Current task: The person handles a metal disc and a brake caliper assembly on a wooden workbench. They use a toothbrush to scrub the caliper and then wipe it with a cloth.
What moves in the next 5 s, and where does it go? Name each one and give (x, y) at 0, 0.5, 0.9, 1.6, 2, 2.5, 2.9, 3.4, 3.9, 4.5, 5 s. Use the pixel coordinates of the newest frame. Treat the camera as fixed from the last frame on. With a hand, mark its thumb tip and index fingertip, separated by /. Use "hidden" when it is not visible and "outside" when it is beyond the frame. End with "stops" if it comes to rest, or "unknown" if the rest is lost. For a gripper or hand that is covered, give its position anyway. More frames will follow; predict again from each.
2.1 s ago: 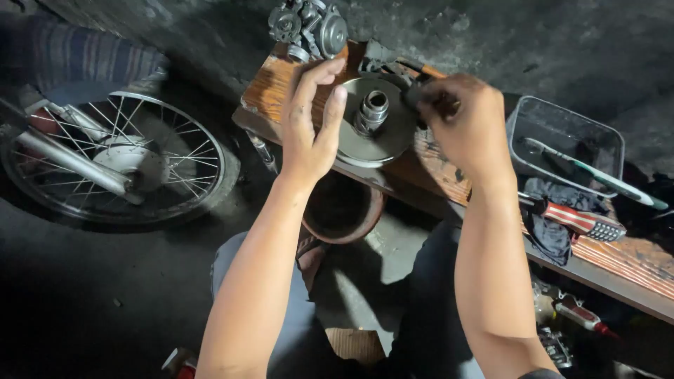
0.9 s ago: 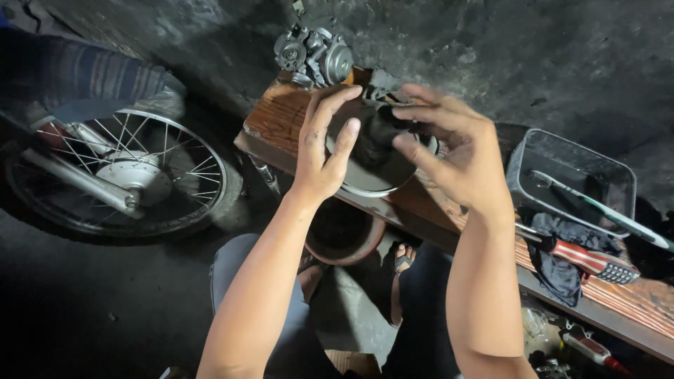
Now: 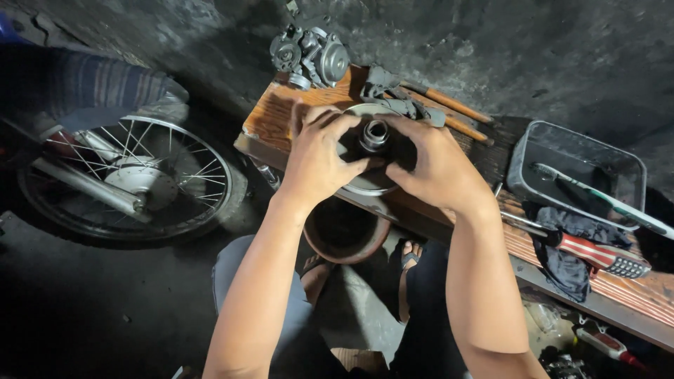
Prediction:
steel pulley disc assembly: (372, 149) (372, 149) (372, 142) (366, 106) (389, 113) (381, 134) (380, 133) (392, 143) (380, 139) (374, 134) (376, 126)
black sleeve collar: (373, 142) (373, 134) (372, 135) (340, 103) (365, 114) (356, 140) (356, 138) (361, 148) (353, 143) (346, 138) (345, 130)
left hand: (367, 161)/(356, 124) (376, 153)/(360, 120) (389, 151)/(367, 104) (307, 103)/(328, 96) (350, 122)/(351, 93) (380, 202)/(364, 80) (381, 187)/(363, 87) (390, 206)/(362, 87) (379, 193)/(355, 92) (374, 195)/(353, 81) (375, 182)/(348, 67)
right hand: (388, 167)/(381, 122) (422, 130)/(417, 101) (422, 130)/(412, 120) (369, 163)/(433, 46) (391, 176)/(416, 53) (389, 203)/(398, 71) (393, 201)/(395, 73) (409, 210)/(402, 73) (389, 213)/(396, 77) (385, 213)/(399, 76) (383, 204)/(415, 57)

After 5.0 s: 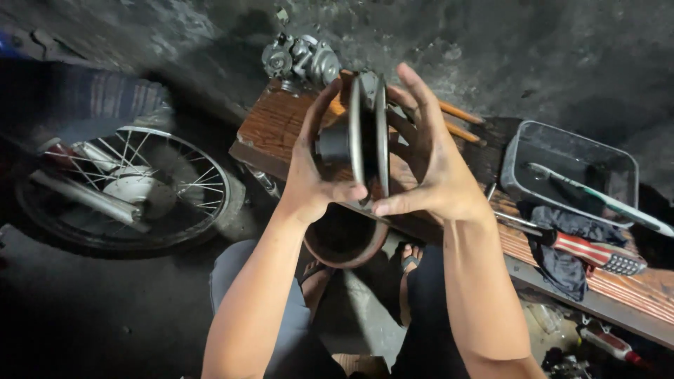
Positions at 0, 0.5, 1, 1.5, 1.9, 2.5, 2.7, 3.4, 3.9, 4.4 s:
steel pulley disc assembly: (364, 140) (373, 141) (371, 129) (326, 137) (280, 139) (276, 131) (278, 132) (287, 149) stops
black sleeve collar: (337, 143) (343, 145) (353, 132) (314, 136) (271, 137) (266, 125) (270, 128) (287, 146) stops
left hand: (368, 193)/(338, 83) (373, 201)/(351, 89) (381, 145)/(356, 125) (339, 145)/(305, 121) (292, 142)/(265, 127) (294, 134)/(259, 125) (293, 137)/(263, 123) (429, 149)/(375, 91) (577, 195)/(543, 123) outside
right hand: (378, 215)/(401, 70) (384, 217)/(408, 71) (411, 132)/(393, 90) (345, 129)/(369, 118) (289, 167)/(319, 125) (293, 167)/(315, 120) (300, 163)/(316, 119) (437, 152)/(474, 106) (575, 198)/(638, 155) outside

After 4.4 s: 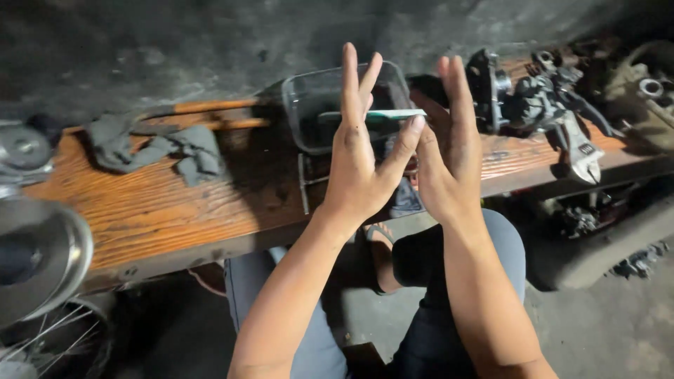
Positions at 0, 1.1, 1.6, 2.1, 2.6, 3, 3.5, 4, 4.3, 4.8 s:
black brake caliper body: (472, 95) (480, 80) (251, 130) (166, 171) (146, 170) (157, 173) (139, 169) (107, 178) stops
grey metal caliper bracket: (492, 89) (502, 52) (242, 77) (151, 142) (132, 149) (134, 149) (116, 149) (73, 153) stops
dark brake pads: hidden hidden hidden hidden hidden hidden (149, 174) (187, 142) stops
left hand: (421, 128)/(347, 54) (467, 121)/(452, 57) (198, 172)/(172, 114) (146, 204)/(83, 161) (163, 192)/(77, 168) (174, 194)/(81, 171) (156, 186)/(65, 167) (98, 188)/(26, 170) (99, 189)/(28, 170) (103, 192)/(32, 174)
right hand: (419, 126)/(454, 68) (511, 82)/(518, 75) (278, 122)/(273, 106) (178, 168)/(175, 164) (124, 202)/(131, 193) (145, 191)/(148, 189) (137, 189)/(168, 208) (206, 156)/(214, 149) (185, 141)/(176, 133) (176, 166)/(161, 144)

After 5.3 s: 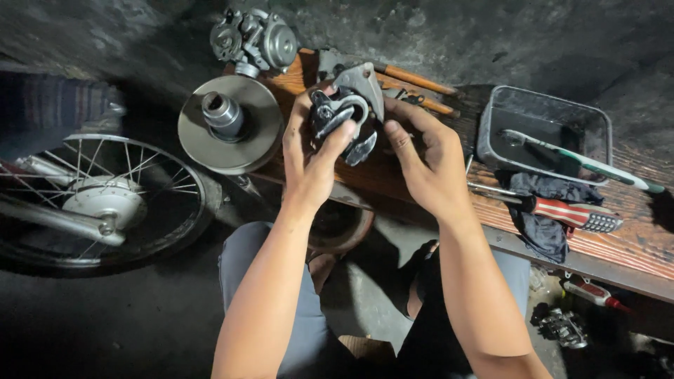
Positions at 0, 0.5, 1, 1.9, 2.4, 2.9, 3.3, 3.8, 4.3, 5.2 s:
black brake caliper body: (341, 122) (338, 100) (403, 113) (426, 120) (486, 132) (589, 84) (591, 63) (576, 68) (584, 84) (576, 73)
grey metal caliper bracket: (361, 86) (385, 133) (568, 110) (551, 144) (551, 144) hidden hidden hidden hidden hidden
green and white toothbrush: (582, 161) (582, 161) (582, 161) (582, 161) (527, 163) (516, 139) (509, 161) (585, 129) (582, 100) (602, 139)
left hand: (356, 127)/(339, 92) (348, 116)/(329, 80) (392, 139)/(381, 89) (413, 143)/(406, 94) (476, 149)/(471, 90) (586, 91)/(577, 38) (590, 58)/(582, 23) (591, 70)/(572, 27) (605, 72)/(589, 47) (577, 50)/(574, 39)
right hand: (385, 123)/(376, 104) (415, 157)/(411, 145) (590, 134)/(601, 115) (596, 181)/(603, 163) (579, 187)/(585, 168) (585, 149)/(588, 142) (601, 164)/(588, 149) outside outside outside

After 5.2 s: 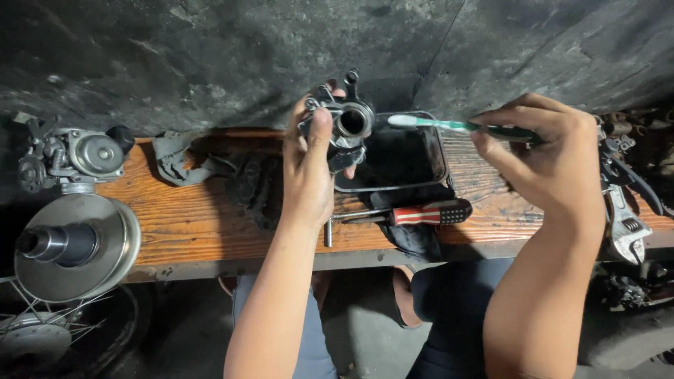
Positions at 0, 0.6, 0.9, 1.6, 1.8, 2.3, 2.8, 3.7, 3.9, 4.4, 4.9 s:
black brake caliper body: (342, 124) (350, 122) (354, 125) (372, 140) (376, 136) (346, 116) (354, 126) (367, 136) (367, 132) (365, 125) (341, 115)
green and white toothbrush: (461, 126) (437, 129) (439, 115) (429, 130) (412, 149) (459, 128) (433, 139) (432, 116) (435, 114) (464, 101) (430, 138)
left hand: (320, 114)/(334, 92) (327, 116)/(340, 90) (339, 121)/(349, 92) (399, 165)/(370, 102) (403, 173)/(355, 86) (377, 150)/(326, 86) (380, 159)/(342, 84) (388, 176)/(365, 95) (396, 170)/(360, 90) (390, 162)/(356, 87) (362, 158)/(321, 80)
right hand: (478, 140)/(480, 119) (458, 141)/(457, 125) (458, 131)/(460, 114) (446, 143)/(448, 125) (430, 160)/(429, 143) (477, 141)/(479, 122) (447, 150)/(445, 132) (446, 128)/(448, 112) (448, 128)/(451, 111) (475, 116)/(485, 95) (446, 147)/(442, 133)

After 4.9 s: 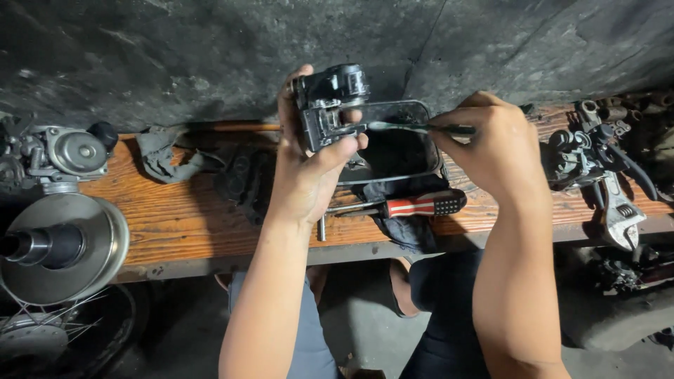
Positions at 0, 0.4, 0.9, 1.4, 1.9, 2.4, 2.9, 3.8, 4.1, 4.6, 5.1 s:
black brake caliper body: (330, 105) (342, 121) (346, 135) (343, 135) (352, 137) (344, 138) (343, 132) (330, 130) (331, 132) (337, 132) (329, 122)
green and white toothbrush: (423, 127) (428, 120) (400, 130) (407, 133) (403, 119) (405, 124) (407, 133) (413, 113) (403, 125) (402, 114) (418, 127)
left hand: (353, 149)/(309, 68) (363, 157)/(324, 116) (378, 161)/(323, 73) (368, 157)/(345, 86) (368, 164)/(345, 96) (366, 164)/(338, 91) (369, 167)/(341, 93) (359, 156)/(323, 89) (359, 158)/(323, 92) (365, 160)/(328, 92) (354, 159)/(313, 77)
right hand: (439, 137)/(435, 123) (446, 130)/(442, 113) (418, 143)/(422, 121) (424, 144)/(428, 124) (420, 132)/(422, 112) (423, 138)/(427, 114) (423, 146)/(423, 126) (427, 122)/(434, 105) (419, 136)/(422, 120) (415, 129)/(422, 111) (435, 136)/(436, 120)

